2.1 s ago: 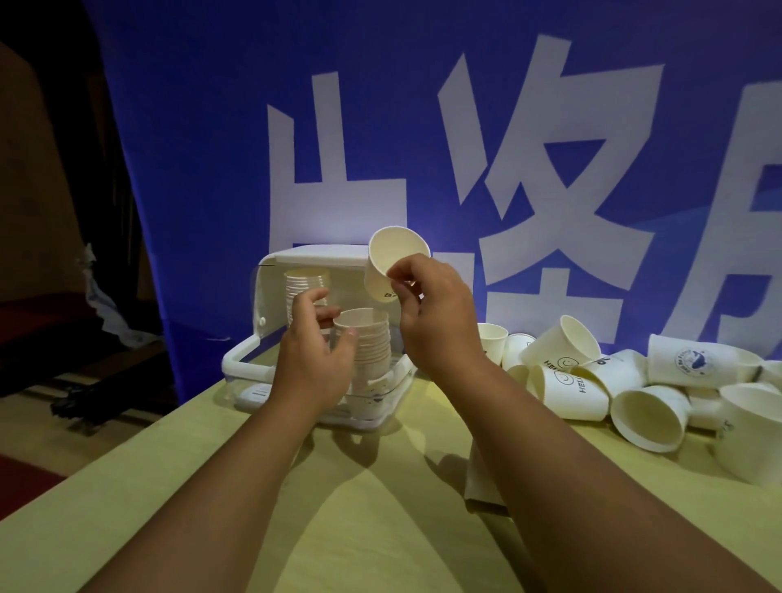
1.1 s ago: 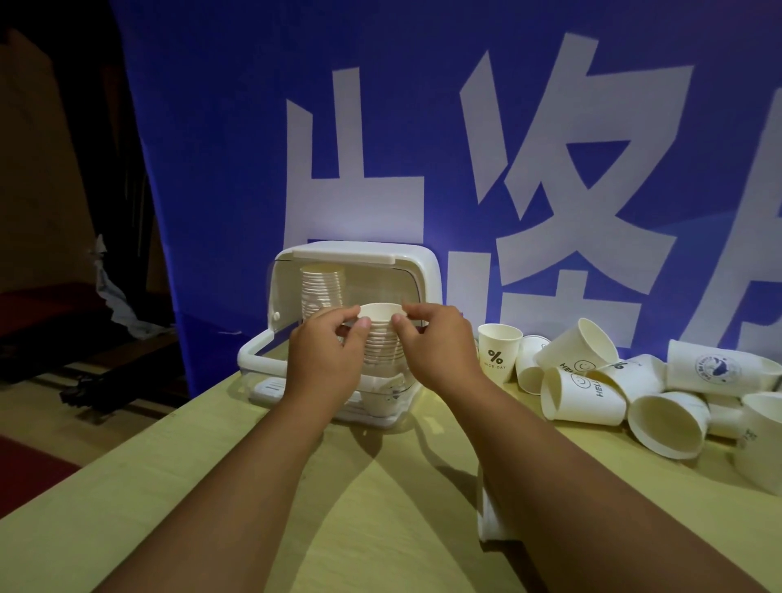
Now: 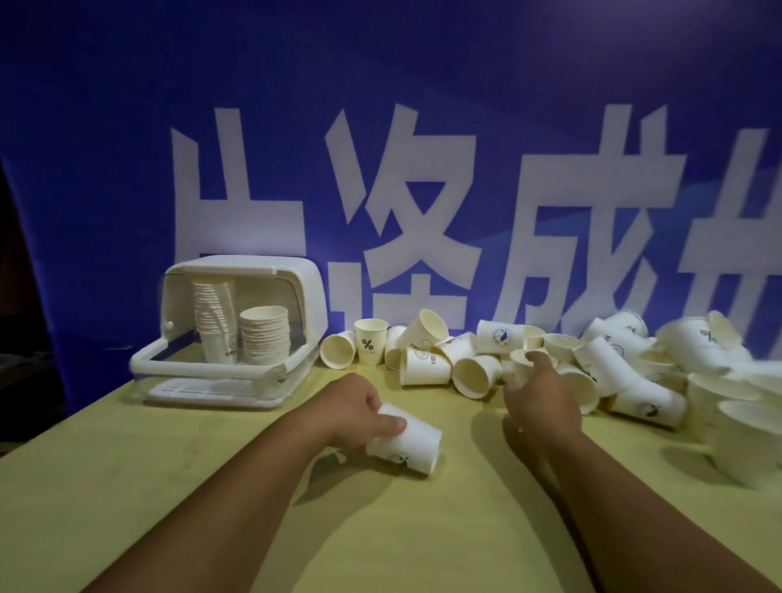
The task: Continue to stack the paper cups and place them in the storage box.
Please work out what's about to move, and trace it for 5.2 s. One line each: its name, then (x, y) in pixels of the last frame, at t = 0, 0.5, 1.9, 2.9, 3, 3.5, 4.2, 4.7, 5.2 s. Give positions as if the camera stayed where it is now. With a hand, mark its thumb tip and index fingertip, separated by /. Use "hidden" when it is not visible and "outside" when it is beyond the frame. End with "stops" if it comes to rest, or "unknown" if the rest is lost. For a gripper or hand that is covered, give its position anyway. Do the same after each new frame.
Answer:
white paper cup with blue round logo: (406, 440) (394, 391) (256, 296) hidden hidden hidden hidden hidden hidden
white paper cup with Love doodle: (529, 369) (498, 355) (303, 257) (267, 290) (268, 290) (270, 313) hidden hidden hidden
white HELLO paper cup: (424, 367) (424, 367) (424, 367) (424, 367) (424, 367) (424, 367) (424, 367) (424, 367) (431, 383)
white paper cup with blue round logo: (477, 375) (477, 375) (477, 375) (477, 375) (477, 375) (477, 375) (477, 375) (477, 375) (548, 393)
left hand: (405, 420)/(375, 423) (370, 367)/(374, 383) (248, 297)/(250, 303) (235, 309)/(224, 284) (233, 306)/(223, 282) (243, 306)/(241, 296) (301, 331)/(296, 345) (411, 374)/(416, 380) (423, 395)/(426, 379)
right hand: (510, 378)/(526, 353) (507, 348)/(499, 358) (316, 261)/(315, 261) (273, 289)/(273, 292) (274, 288)/(273, 291) (281, 299)/(288, 293) (343, 332)/(339, 339) (467, 366)/(467, 370) (486, 400)/(499, 401)

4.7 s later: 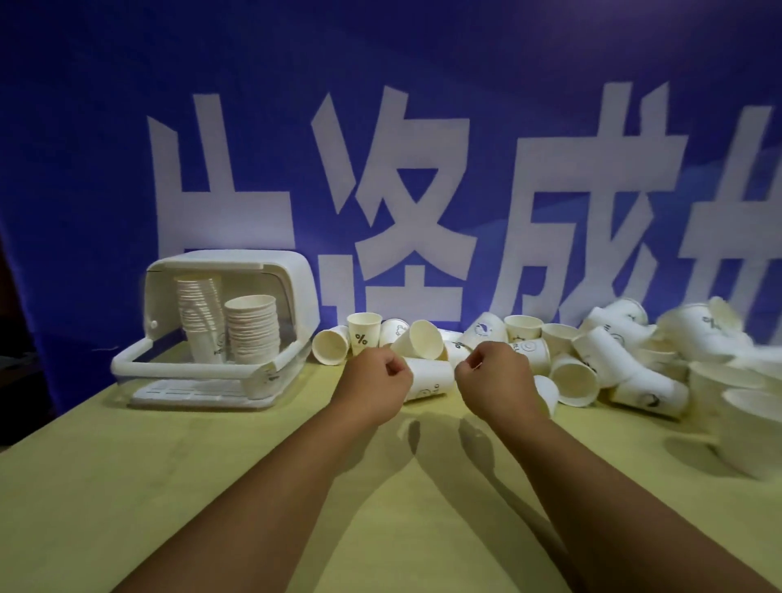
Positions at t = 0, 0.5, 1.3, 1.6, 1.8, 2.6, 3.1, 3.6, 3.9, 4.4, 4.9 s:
white HELLO paper cup: (426, 378) (425, 378) (323, 313) (267, 261) (240, 262) (246, 305) hidden hidden hidden hidden hidden
white paper cup with blue round logo: (544, 394) (543, 387) (408, 306) (354, 268) (319, 253) (268, 271) (255, 301) hidden hidden hidden hidden
stack of white paper cups: (253, 339) (253, 339) (253, 339) (253, 339) (253, 339) (253, 339) (253, 339) (239, 331) (230, 318) (235, 316) (243, 318)
left hand: (405, 369)/(410, 376) (418, 391)/(421, 374) (296, 301)/(299, 308) (243, 258)/(248, 262) (220, 258)/(226, 267) (253, 317)/(211, 273) (250, 321)/(211, 276) (243, 335)/(231, 302) (231, 326)/(225, 300) (231, 327)/(227, 312) (227, 330)/(233, 326)
right hand: (463, 360)/(463, 364) (484, 394)/(497, 395) (420, 292)/(429, 275) (366, 257)/(365, 256) (332, 240)/(330, 240) (277, 256)/(272, 254) (261, 286)/(263, 278) (236, 339)/(262, 300) (225, 332)/(241, 296) (232, 323)/(252, 296) (245, 324)/(249, 317)

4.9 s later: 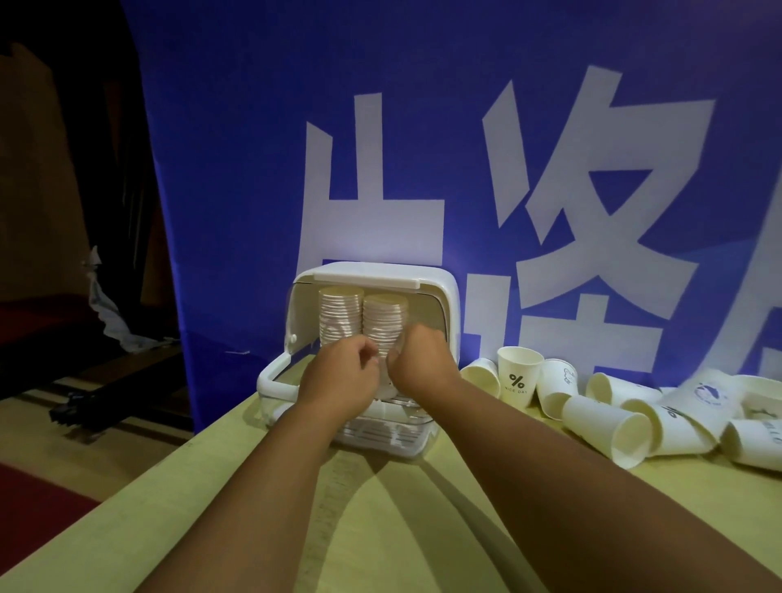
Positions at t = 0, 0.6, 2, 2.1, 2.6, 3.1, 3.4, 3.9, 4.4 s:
white HELLO smiley paper cup: (607, 430) hidden (576, 415) (578, 416) (552, 411) (416, 352) (403, 374) (410, 409) (412, 415)
white paper cup with black print: (670, 429) (670, 429) (684, 445) (683, 441) (668, 435) (512, 346) (467, 326) (427, 357) (409, 384)
left hand: (375, 357)/(381, 353) (509, 397)/(507, 413) (577, 436)/(566, 422) (574, 428)/(569, 429) (592, 410)/(548, 399) (444, 342)/(386, 307) (427, 368)/(380, 334) (417, 380)/(379, 344) (382, 365)/(382, 362)
right hand: (392, 351)/(395, 342) (574, 405)/(574, 415) (675, 473)/(680, 431) (684, 461)/(687, 422) (624, 435)/(664, 397) (491, 340)/(537, 305) (450, 322)/(498, 292) (402, 366)/(443, 318) (416, 370)/(425, 357)

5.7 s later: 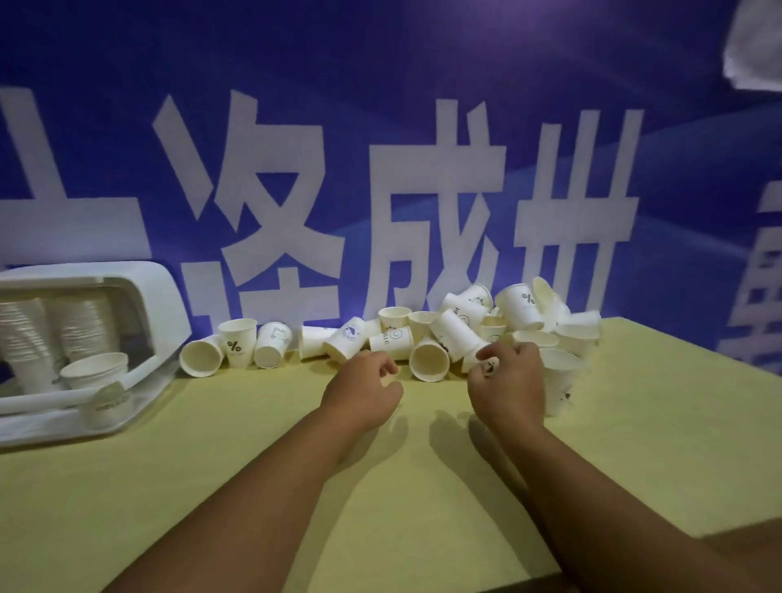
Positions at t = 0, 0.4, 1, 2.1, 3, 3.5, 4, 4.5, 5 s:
white paper cup with round logo: (429, 359) (430, 360) (364, 359) (55, 328) hidden hidden hidden hidden hidden
white paper cup with dark logo: (557, 380) (535, 367) (424, 355) (153, 300) (91, 361) (88, 363) hidden hidden hidden
white paper cup with percent sign: (456, 334) (456, 334) (456, 334) (456, 334) (456, 334) (456, 334) (456, 334) (456, 334) (443, 349)
left hand: (397, 383)/(398, 374) (420, 383)/(420, 352) (351, 359)/(346, 359) (28, 329)/(40, 340) (57, 354)/(53, 331) (65, 359)/(61, 355) (214, 363)/(210, 376) (379, 370)/(383, 361) (435, 375)/(454, 324)
right hand: (475, 366)/(480, 355) (525, 369)/(529, 360) (423, 348)/(428, 347) (163, 293)/(162, 297) (81, 350)/(105, 331) (111, 353)/(122, 340) (278, 355)/(273, 355) (450, 363)/(446, 355) (479, 374)/(472, 335)

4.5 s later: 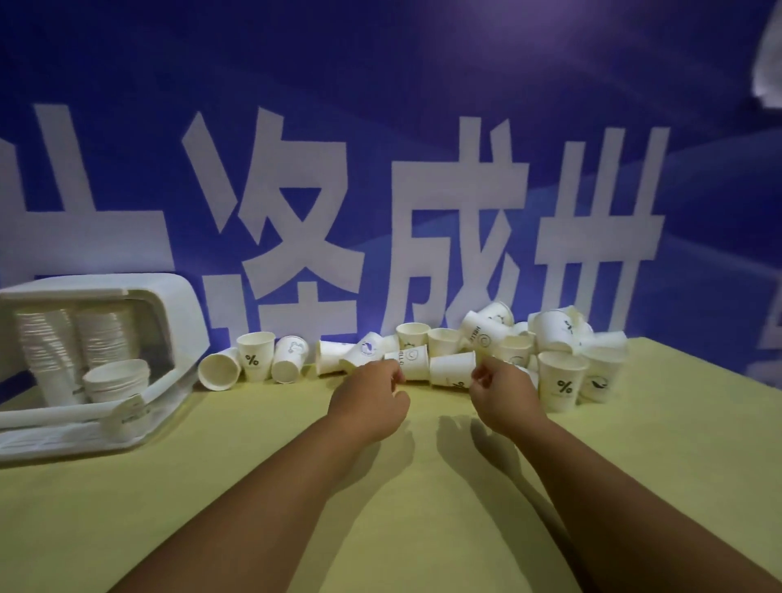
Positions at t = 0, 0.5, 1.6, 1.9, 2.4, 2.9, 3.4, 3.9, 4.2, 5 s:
white paper cup with percent sign: (452, 370) (463, 370) (406, 391) (348, 393) (146, 344) (97, 339) (113, 372) hidden hidden hidden
white paper cup with round bird logo: (523, 378) (502, 375) (449, 380) (395, 379) (256, 349) (179, 309) (143, 321) (131, 363) (132, 367) hidden
left hand: (402, 390)/(405, 381) (456, 395)/(476, 343) (405, 423)/(397, 378) (347, 422)/(342, 371) (161, 367)/(120, 338) (125, 349)/(62, 311) (128, 371)/(94, 345) (75, 350)/(83, 345) (94, 359)/(97, 364) (295, 361)/(285, 374)
right hand: (474, 384)/(469, 376) (502, 396)/(495, 355) (435, 400)/(449, 363) (371, 402)/(386, 357) (208, 360)/(246, 318) (127, 313)/(180, 281) (91, 325)/(145, 285) (119, 344)/(140, 335) (124, 353)/(139, 345) (346, 358)/(342, 358)

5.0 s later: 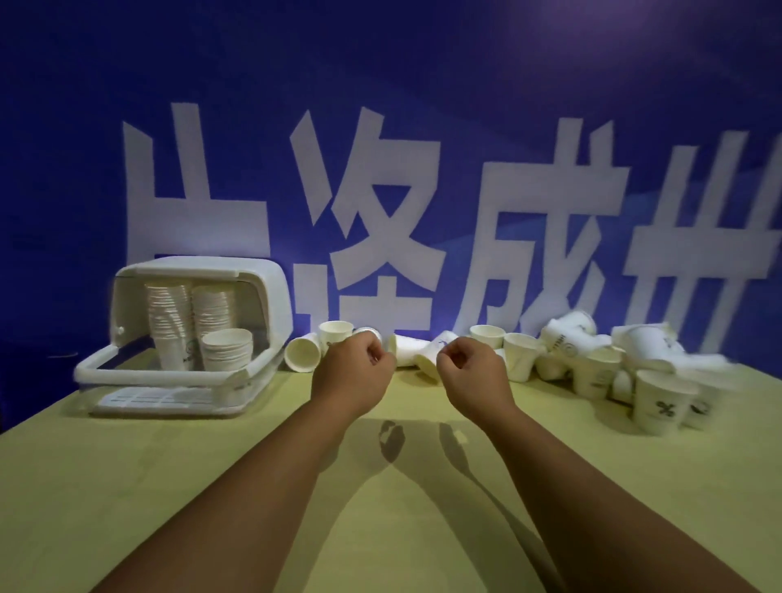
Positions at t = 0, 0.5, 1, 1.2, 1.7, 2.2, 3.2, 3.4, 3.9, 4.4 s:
white HELLO smiley paper cup: (568, 341) (568, 341) (571, 338) (576, 339) (561, 331) (469, 358) (229, 304) (231, 308) (231, 338) hidden
white paper cup with percent sign: (662, 402) (662, 402) (664, 402) (665, 401) (654, 394) (539, 382) (285, 308) (276, 304) (252, 274) (221, 331)
left hand: (389, 352)/(381, 364) (554, 388)/(548, 388) (600, 382)/(590, 332) (603, 351)/(567, 318) (580, 337)/(548, 308) (457, 328)/(446, 340) (195, 276)/(199, 294) (198, 278)/(204, 300) (206, 319)/(209, 328) (191, 319)/(198, 314)
right hand: (437, 354)/(435, 354) (626, 392)/(625, 391) (659, 408)/(675, 388) (660, 406)/(675, 394) (659, 399)/(661, 395) (547, 377)/(552, 371) (285, 304)/(290, 299) (275, 300)/(281, 296) (267, 285)/(266, 280) (227, 320)/(235, 313)

